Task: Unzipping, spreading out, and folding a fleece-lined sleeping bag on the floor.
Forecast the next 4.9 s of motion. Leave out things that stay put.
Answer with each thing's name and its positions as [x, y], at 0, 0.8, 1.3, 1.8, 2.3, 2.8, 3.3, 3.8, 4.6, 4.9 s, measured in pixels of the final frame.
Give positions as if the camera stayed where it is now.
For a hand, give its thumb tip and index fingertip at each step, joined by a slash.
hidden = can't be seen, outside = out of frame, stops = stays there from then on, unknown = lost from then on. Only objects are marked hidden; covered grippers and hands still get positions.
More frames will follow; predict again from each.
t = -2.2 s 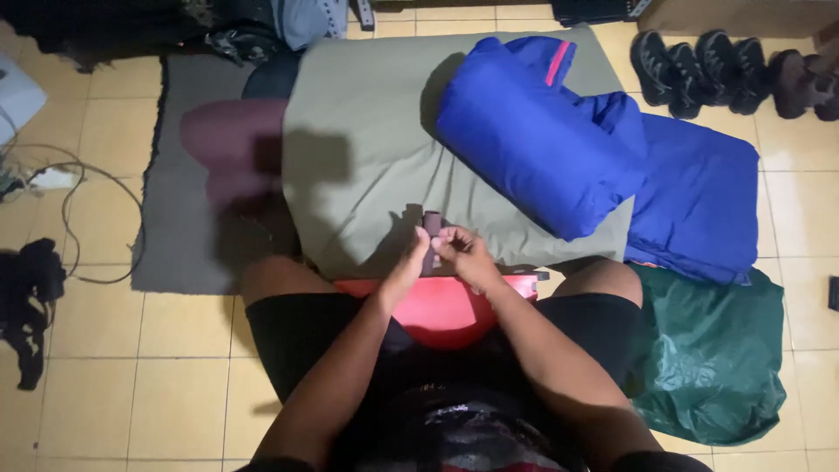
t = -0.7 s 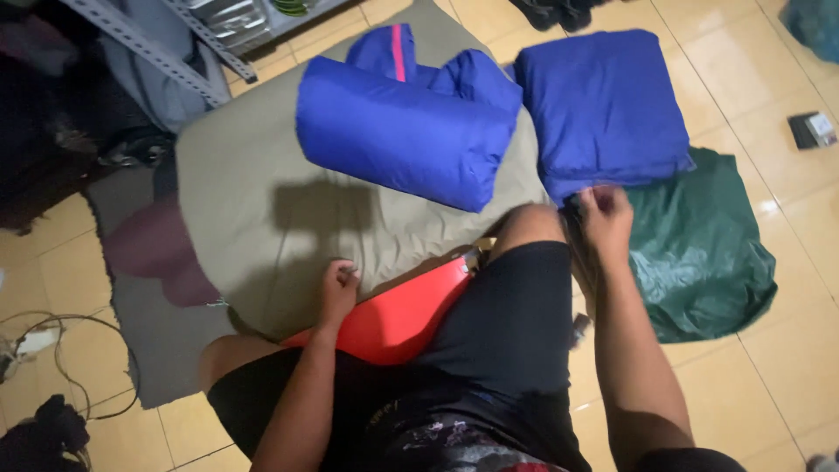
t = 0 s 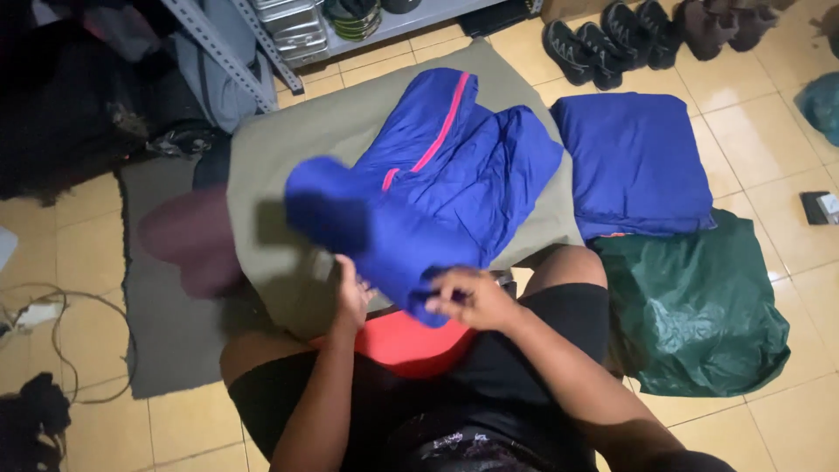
blue fleece-lined sleeping bag with pink trim: [417, 203] [407, 205] [405, 203] [404, 204] [399, 221] [396, 219] [399, 231] [388, 232] [382, 249] [404, 240]
left hand: [337, 256]/[360, 255] [399, 252]/[361, 214] [382, 246]/[338, 217] [335, 240]/[345, 252] [351, 279]/[308, 241] [279, 291]/[261, 281] [296, 280]/[270, 275] [307, 284]/[294, 280] [426, 290]/[391, 241] [327, 238]/[351, 224]
right hand: [432, 307]/[450, 304] [410, 304]/[395, 267] [450, 235]/[461, 217] [380, 290]/[397, 262] [384, 321]/[377, 303] [402, 286]/[406, 264] [432, 277]/[446, 249] [485, 227]/[487, 219] [384, 342]/[372, 286] [421, 319]/[422, 262]

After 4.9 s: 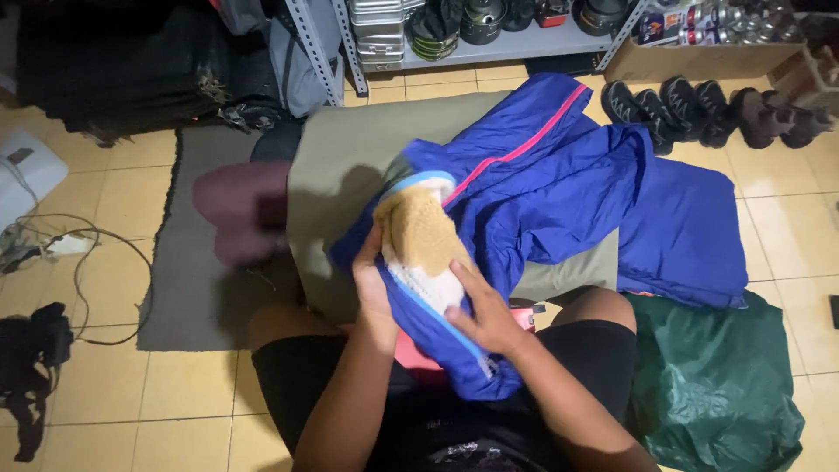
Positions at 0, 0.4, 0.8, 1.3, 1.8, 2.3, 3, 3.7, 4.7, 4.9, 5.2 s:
blue fleece-lined sleeping bag with pink trim: [488, 220] [495, 221] [500, 219] [496, 226] [495, 227] [502, 221] [495, 219] [479, 244] [454, 237] [459, 234] [463, 233]
left hand: [370, 225]/[393, 216] [425, 256]/[440, 252] [384, 249]/[389, 248] [440, 256]/[449, 280] [423, 243]/[437, 266] [395, 242]/[383, 237] [455, 262]/[446, 290] [330, 345]/[324, 305] [282, 208]/[252, 223] [310, 232]/[297, 228] [372, 289]/[358, 285]
right hand: [445, 318]/[452, 264] [472, 285]/[473, 268] [525, 248]/[518, 251] [528, 223]/[528, 224] [520, 251]/[543, 229] [491, 266]/[496, 258] [489, 284]/[497, 256] [527, 298]/[522, 277] [592, 250]/[604, 239] [570, 254]/[587, 237] [477, 291]/[484, 252]

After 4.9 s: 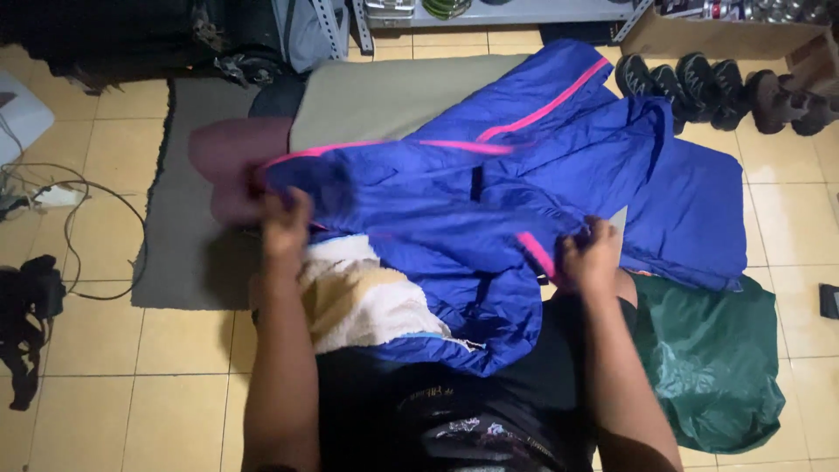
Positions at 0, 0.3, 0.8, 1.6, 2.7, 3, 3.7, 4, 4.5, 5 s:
blue fleece-lined sleeping bag with pink trim: [459, 210] [462, 208] [496, 216] [508, 215] [500, 230] stops
left hand: [305, 201]/[291, 196] [367, 262]/[353, 257] [406, 249]/[440, 259] [473, 290]/[465, 247] [478, 351]/[455, 291] [478, 350]/[456, 296] [482, 354]/[459, 299] [479, 352]/[458, 302] [481, 353]/[460, 295] [498, 355]/[456, 288]
right hand: [569, 236]/[587, 219] [475, 268]/[485, 229] [449, 291]/[452, 261] [486, 293]/[489, 266] [502, 350]/[536, 320] [516, 347]/[543, 322] [514, 349]/[556, 324] [518, 348]/[559, 325] [507, 351]/[542, 332] [522, 339]/[562, 339]

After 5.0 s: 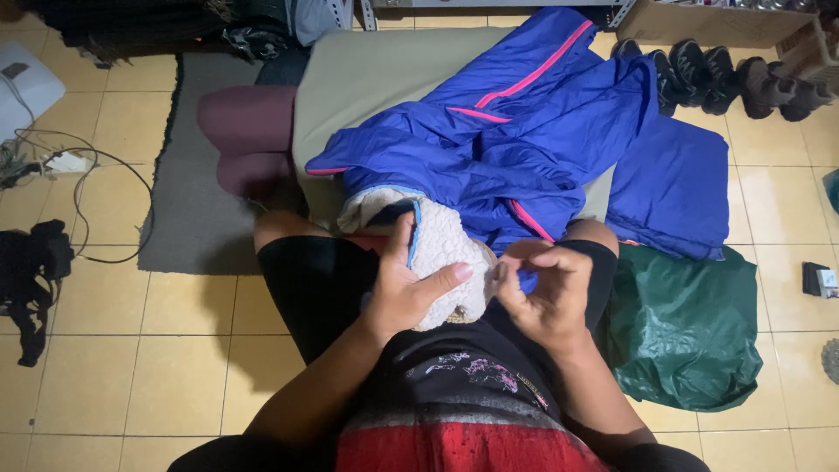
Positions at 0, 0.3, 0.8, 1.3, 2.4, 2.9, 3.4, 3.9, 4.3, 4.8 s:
left hand: [481, 273]/[445, 218] [453, 264]/[437, 216] [446, 257]/[433, 208] [455, 258]/[431, 204] [452, 223]/[452, 204] [460, 233]/[460, 207] [453, 233]/[454, 214] [464, 225]/[459, 232] stops
right hand: [504, 264]/[539, 258] [522, 256]/[551, 242] [621, 320]/[630, 275] [489, 289]/[515, 221] [489, 247]/[522, 206] [482, 252]/[491, 257] [462, 227]/[471, 205] [466, 225]/[477, 206] [474, 227]/[492, 201] [499, 222]/[525, 201]

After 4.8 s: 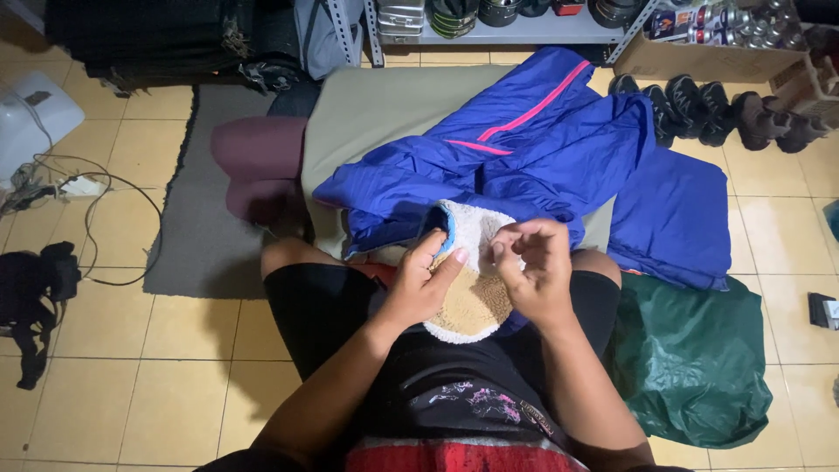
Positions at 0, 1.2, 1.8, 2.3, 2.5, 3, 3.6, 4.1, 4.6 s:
blue fleece-lined sleeping bag with pink trim: [488, 186] [484, 188] [486, 184] [486, 185] [487, 185] [485, 184] [485, 188] [469, 205] [469, 210]
left hand: [464, 253]/[458, 260] [462, 258]/[454, 270] [467, 280]/[455, 219] [467, 279]/[446, 211] [477, 282]/[452, 205] [470, 274]/[466, 268] [441, 256]/[436, 223] [271, 282]/[264, 244] [411, 292]/[393, 282]
right hand: [499, 245]/[524, 225] [528, 231]/[550, 222] [472, 269]/[476, 259] [486, 270]/[485, 253] [466, 275]/[476, 249] [504, 243]/[512, 230] [481, 250]/[495, 222] [502, 253]/[514, 233] [454, 297]/[461, 277]

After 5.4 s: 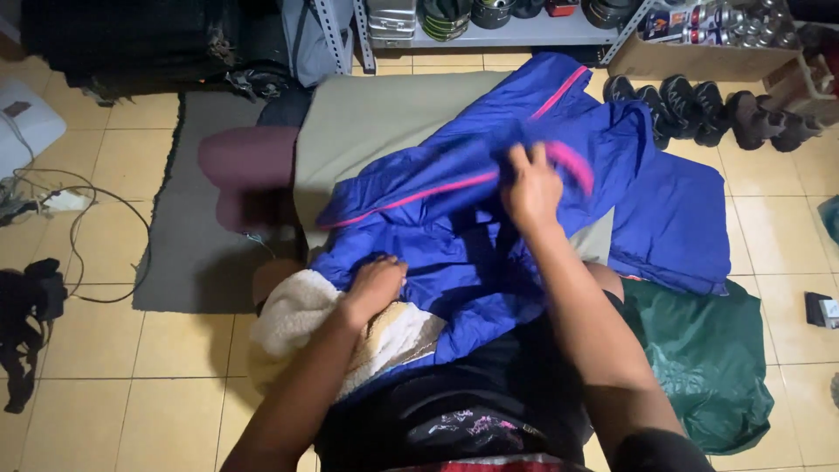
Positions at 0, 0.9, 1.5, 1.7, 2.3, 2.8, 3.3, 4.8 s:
blue fleece-lined sleeping bag with pink trim: [452, 223] [458, 213] [456, 216] [461, 213] [471, 215] [474, 208] [470, 212] [472, 216]
left hand: [403, 282]/[404, 277] [389, 271]/[396, 238] [381, 253]/[379, 230] [417, 264]/[429, 255] [385, 264]/[382, 238] [428, 261]/[436, 243] [406, 265]/[420, 237] [423, 285]/[406, 292]
right hand: [512, 190]/[507, 161] [550, 202]/[558, 183] [503, 270]/[508, 226] [440, 274]/[432, 238] [590, 207]/[595, 194] [540, 229]/[539, 202] [460, 264]/[463, 237] [428, 253]/[445, 234]

